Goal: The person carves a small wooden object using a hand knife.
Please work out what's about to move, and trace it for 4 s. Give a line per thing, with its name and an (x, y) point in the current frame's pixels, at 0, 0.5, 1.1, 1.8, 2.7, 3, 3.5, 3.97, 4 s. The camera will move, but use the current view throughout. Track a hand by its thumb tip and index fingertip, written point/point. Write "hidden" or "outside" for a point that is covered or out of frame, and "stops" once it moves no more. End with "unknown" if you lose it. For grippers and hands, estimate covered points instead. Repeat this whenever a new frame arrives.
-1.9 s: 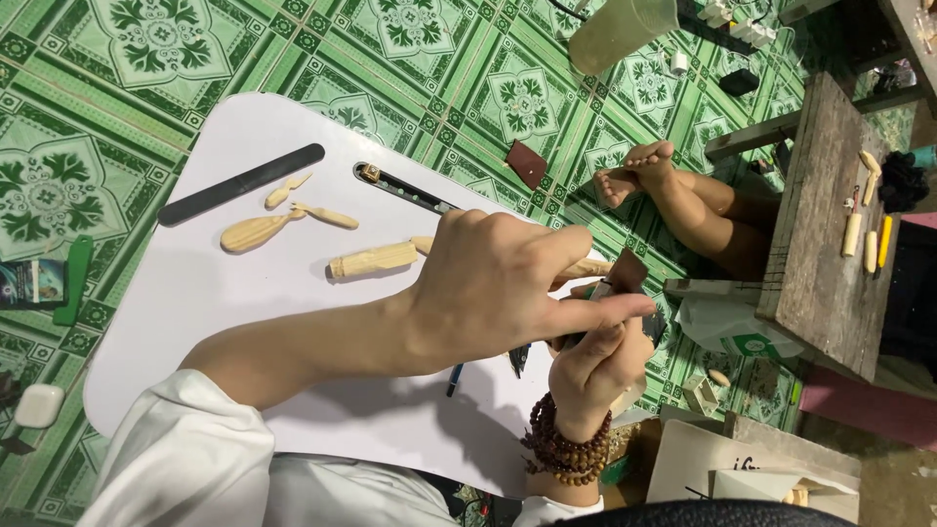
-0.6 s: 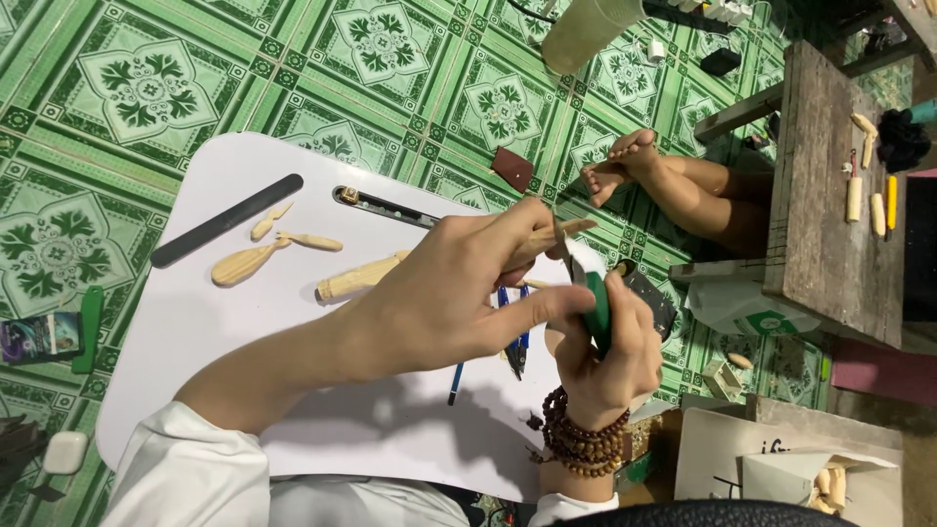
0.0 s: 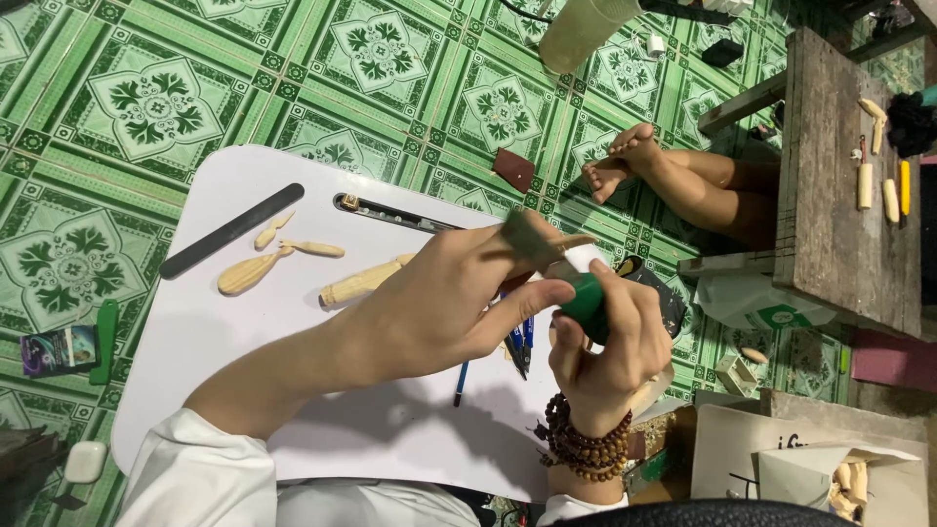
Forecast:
small tapered wooden carving: (559, 246) (570, 254) (554, 243) (546, 268) (520, 266) (518, 268) (520, 264) (537, 269) (537, 267)
left hand: (562, 296)/(563, 270) (554, 300)/(588, 249) (562, 293)/(558, 261) (557, 307)/(568, 264) (573, 323)/(509, 286) (578, 310)/(499, 291) (589, 303)/(495, 287) (603, 316)/(504, 277) (604, 314)/(505, 274)
right hand: (568, 323)/(602, 269) (575, 328)/(611, 273) (574, 323)/(609, 265) (580, 327)/(611, 271) (592, 332)/(549, 328) (591, 332)/(567, 324) (585, 323)/(563, 327) (594, 337)/(558, 346) (592, 338)/(548, 344)

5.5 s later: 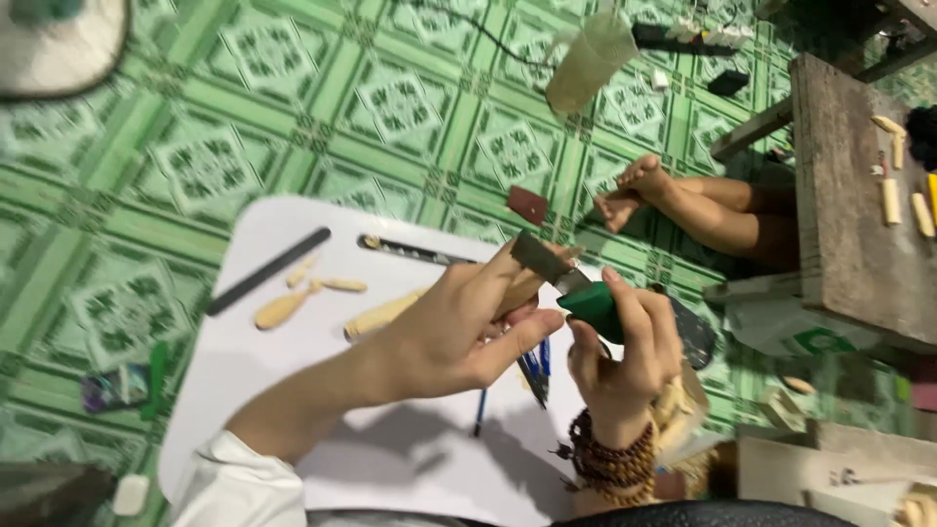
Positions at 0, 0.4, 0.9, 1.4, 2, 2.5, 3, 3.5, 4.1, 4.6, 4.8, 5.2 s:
green-handled utility knife: (577, 288) (611, 288) (564, 299) (568, 305) (574, 298) (567, 304) (560, 311) (559, 315) (555, 313) (562, 307) stops
small tapered wooden carving: (524, 284) (528, 245) (509, 289) (515, 293) (515, 289) (525, 286) (520, 288) (514, 295) (519, 290) (519, 288) (525, 295) (527, 291)
left hand: (556, 317)/(578, 258) (528, 254)/(565, 248) (546, 309)/(541, 288) (566, 303)/(514, 313) (554, 296)/(523, 309) (570, 296)/(544, 302) (571, 338)/(525, 306) (575, 332)/(511, 319) (580, 322)/(504, 303) (581, 323)/(493, 317) (579, 327)/(507, 321) (580, 318)/(511, 310)
right hand: (581, 322)/(611, 276) (609, 330)/(619, 275) (567, 324)/(593, 269) (566, 332)/(594, 273) (570, 330)/(604, 275) (558, 332)/(592, 273) (573, 351)/(561, 295) (577, 350)/(546, 357) (575, 345)/(558, 377) (580, 344)/(550, 362) (584, 348)/(555, 373) (579, 340)/(552, 366)

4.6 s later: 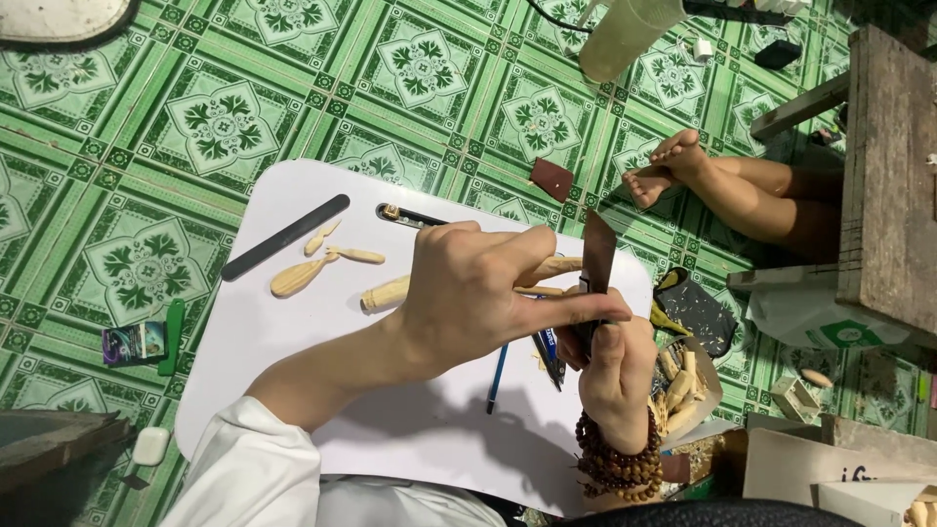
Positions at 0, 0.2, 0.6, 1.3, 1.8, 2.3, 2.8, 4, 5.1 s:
green-handled utility knife: (591, 288) (596, 292) (593, 287) (593, 288) (600, 288) (606, 289) (603, 283) (602, 283) (610, 288)
small tapered wooden carving: (553, 268) (559, 275) (561, 271) (563, 274) (566, 257) (605, 257) (596, 251) (594, 248) (588, 264)
left hand: (620, 310)/(522, 297) (617, 314)/(536, 302) (618, 304)/(542, 291) (619, 308)/(532, 291) (611, 325)/(558, 279) (596, 305)/(627, 252) (590, 292)/(607, 251) (604, 301)/(600, 256) (605, 304)/(587, 287)
right hand: (611, 329)/(574, 345) (612, 333)/(576, 356) (609, 325)/(574, 348) (612, 327)/(582, 352) (607, 325)/(574, 288) (604, 318)/(622, 277) (601, 306)/(634, 266) (592, 316)/(625, 262) (609, 320)/(647, 264)

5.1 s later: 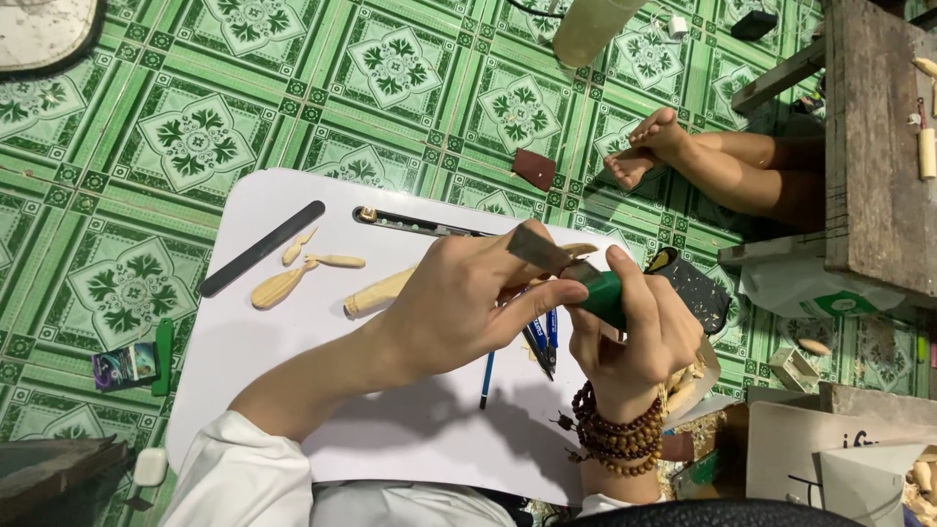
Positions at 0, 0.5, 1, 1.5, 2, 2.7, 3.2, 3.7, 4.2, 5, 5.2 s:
green-handled utility knife: (583, 278) (586, 278) (560, 283) (580, 286) (580, 291) (584, 287) (591, 291) (606, 298) (603, 291) (602, 295) (614, 300)
small tapered wooden carving: (556, 256) (544, 264) (537, 240) (525, 264) (524, 270) (528, 264) (538, 269) (542, 273) (542, 274) (560, 281) (557, 284)
left hand: (575, 295)/(558, 280) (575, 292)/(543, 271) (576, 318)/(514, 272) (584, 309)/(505, 281) (588, 320)/(488, 294) (588, 320)/(494, 288) (576, 296)/(522, 283) (562, 299)/(561, 281) (582, 305)/(523, 289) (593, 305)/(528, 290) (596, 314)/(527, 292)
right hand: (582, 312)/(619, 251) (581, 300)/(624, 262) (563, 322)/(569, 265) (598, 327)/(556, 308) (600, 326)/(578, 342) (597, 326)/(590, 345) (599, 344)/(565, 298) (602, 319)/(601, 282) (601, 318)/(611, 290) (599, 312)/(601, 308) (612, 317)/(618, 293)

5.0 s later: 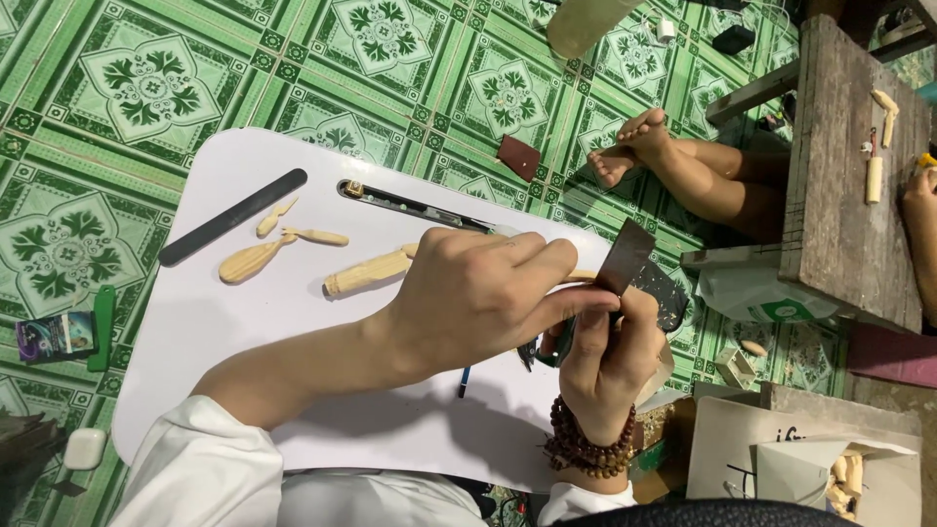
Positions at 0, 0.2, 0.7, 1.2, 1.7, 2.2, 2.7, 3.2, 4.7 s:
left hand: (610, 302)/(541, 282) (613, 312)/(541, 284) (607, 305)/(541, 281) (595, 302)/(557, 274) (598, 304)/(545, 285) (584, 300)/(543, 289) (583, 298)/(533, 285) (589, 306)/(538, 280) (583, 309)/(560, 281)
right hand: (603, 308)/(601, 304) (612, 314)/(618, 290) (598, 307)/(591, 306) (594, 309)/(583, 286) (607, 311)/(616, 284) (603, 312)/(608, 284) (605, 317)/(615, 295) (588, 305)/(590, 306) (589, 309)/(572, 302)

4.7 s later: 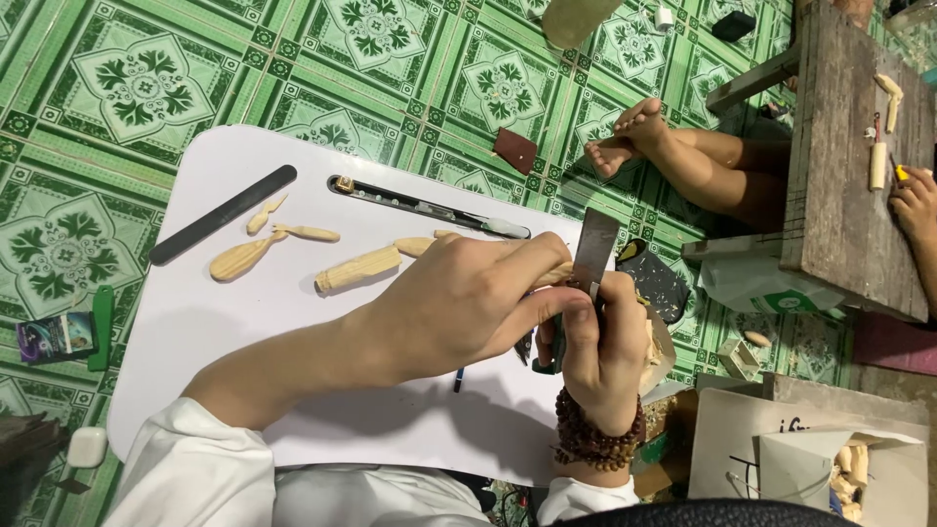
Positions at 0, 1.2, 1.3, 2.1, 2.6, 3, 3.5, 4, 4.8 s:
green-handled utility knife: (583, 287) (576, 277) (579, 268) (589, 270) (592, 263) (585, 270) (597, 280) (591, 282) (585, 282)
small tapered wooden carving: (556, 274) (549, 255) (536, 260) (569, 241) (540, 245) (532, 245) (539, 255) (537, 258) (553, 262)
left hand: (575, 301)/(551, 273) (576, 290)/(564, 248) (580, 284)/(556, 262) (578, 275)/(572, 251) (585, 264)/(556, 223) (588, 308)/(554, 250) (587, 302)/(558, 258) (596, 289)/(518, 273) (592, 290)/(539, 266)
right hand: (582, 301)/(566, 295) (569, 285)/(593, 246) (570, 276)/(603, 238) (589, 294)/(620, 241) (587, 288)/(622, 240) (583, 297)/(596, 252) (609, 305)/(588, 262) (600, 308)/(583, 269) (598, 310)/(583, 287)

